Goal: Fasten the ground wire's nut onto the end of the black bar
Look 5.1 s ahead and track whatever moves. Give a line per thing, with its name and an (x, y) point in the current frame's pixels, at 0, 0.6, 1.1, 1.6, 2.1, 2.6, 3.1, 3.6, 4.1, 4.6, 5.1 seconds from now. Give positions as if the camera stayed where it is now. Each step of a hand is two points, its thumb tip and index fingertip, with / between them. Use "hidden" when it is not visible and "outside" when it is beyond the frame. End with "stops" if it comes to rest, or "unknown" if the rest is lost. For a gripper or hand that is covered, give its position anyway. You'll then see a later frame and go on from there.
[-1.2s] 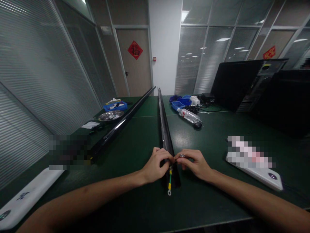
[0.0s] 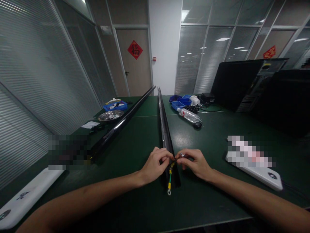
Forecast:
left hand: (169, 158)/(173, 162) (169, 160)/(174, 162) (171, 162)/(174, 163) stops

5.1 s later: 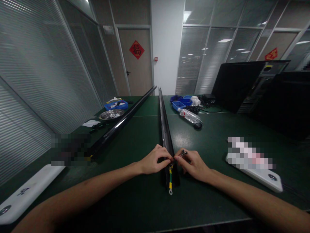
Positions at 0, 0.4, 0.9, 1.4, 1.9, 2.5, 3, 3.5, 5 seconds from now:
right hand: (176, 158)/(176, 162) (177, 158)/(177, 163) (176, 158)/(176, 163) (177, 158)/(176, 164) (176, 158)/(176, 164) (177, 159)/(175, 165) (176, 158)/(175, 161) (177, 160)/(173, 162) (177, 160)/(178, 170)

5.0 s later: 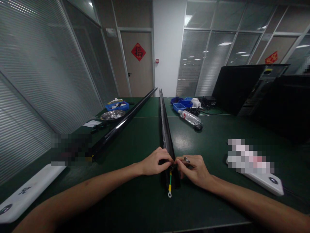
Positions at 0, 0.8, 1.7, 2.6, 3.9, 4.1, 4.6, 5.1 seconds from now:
small silver socket wrench: (186, 161) (186, 160) (184, 159) (181, 155) stops
right hand: (178, 162)/(178, 171) (178, 161)/(178, 170) (176, 162)/(174, 167) (173, 161)/(172, 166) (177, 158)/(175, 163) stops

